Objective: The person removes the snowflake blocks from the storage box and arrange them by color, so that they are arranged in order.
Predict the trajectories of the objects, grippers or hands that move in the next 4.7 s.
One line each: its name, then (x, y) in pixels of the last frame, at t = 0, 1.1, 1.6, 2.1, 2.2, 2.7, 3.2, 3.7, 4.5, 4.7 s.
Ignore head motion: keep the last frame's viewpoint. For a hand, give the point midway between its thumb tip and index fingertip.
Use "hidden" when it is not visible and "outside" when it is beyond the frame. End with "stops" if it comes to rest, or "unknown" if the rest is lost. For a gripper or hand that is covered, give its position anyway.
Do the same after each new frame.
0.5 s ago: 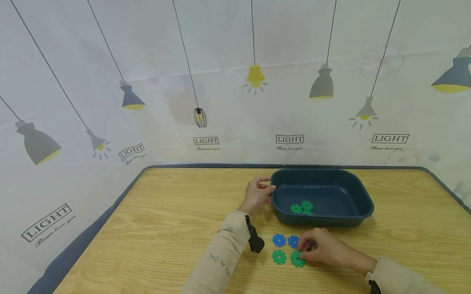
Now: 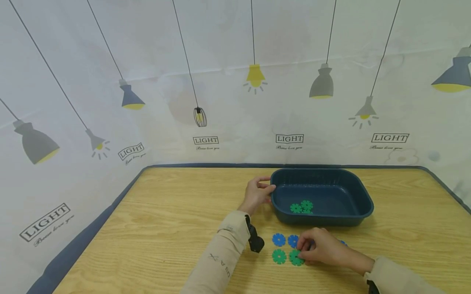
right hand: (295, 249) (302, 213) (299, 196) (299, 195) (299, 196) (301, 200) (302, 202) (303, 202) (304, 197) (304, 194)

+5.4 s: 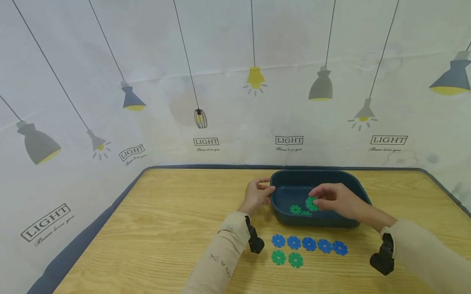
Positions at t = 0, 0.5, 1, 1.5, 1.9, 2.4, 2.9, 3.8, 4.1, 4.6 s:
green snowflake block: (312, 203) (312, 239) (314, 256) (313, 260) stops
right hand: (308, 198) (308, 231) (306, 246) (307, 250) (306, 251) (308, 247) (307, 219) (292, 198) (292, 201) (291, 205)

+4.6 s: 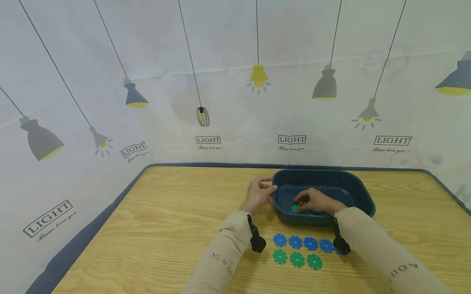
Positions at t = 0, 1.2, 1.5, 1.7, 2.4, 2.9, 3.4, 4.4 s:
green snowflake block: (296, 208) (301, 207) (301, 205) (303, 204) (320, 200) (327, 221) (332, 251) (333, 262)
right hand: (293, 204) (299, 203) (299, 198) (301, 197) (316, 194) (324, 213) (326, 241) (327, 253)

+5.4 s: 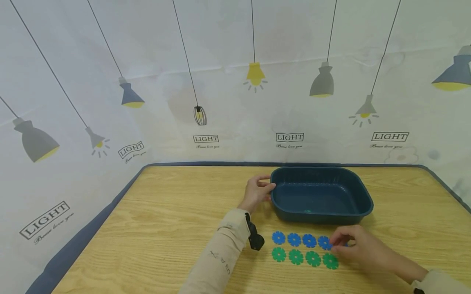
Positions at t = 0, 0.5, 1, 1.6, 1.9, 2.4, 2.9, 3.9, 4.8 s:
green snowflake block: (308, 212) (308, 212) (308, 212) (308, 212) (308, 212) (308, 212) (308, 212) (301, 210) (299, 203)
right hand: (327, 243) (332, 203) (325, 195) (318, 203) (319, 205) (316, 208) (312, 208) (299, 207) (296, 199)

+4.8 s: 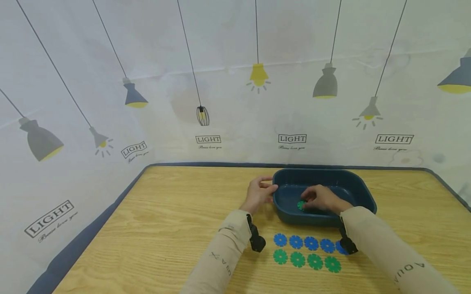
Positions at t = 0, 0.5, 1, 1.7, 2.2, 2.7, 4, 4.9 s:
green snowflake block: (302, 205) (302, 205) (304, 207) (314, 200) (331, 196) (343, 226) (350, 263) (351, 264)
right hand: (299, 201) (300, 204) (302, 202) (312, 194) (330, 191) (341, 218) (344, 252) (349, 232)

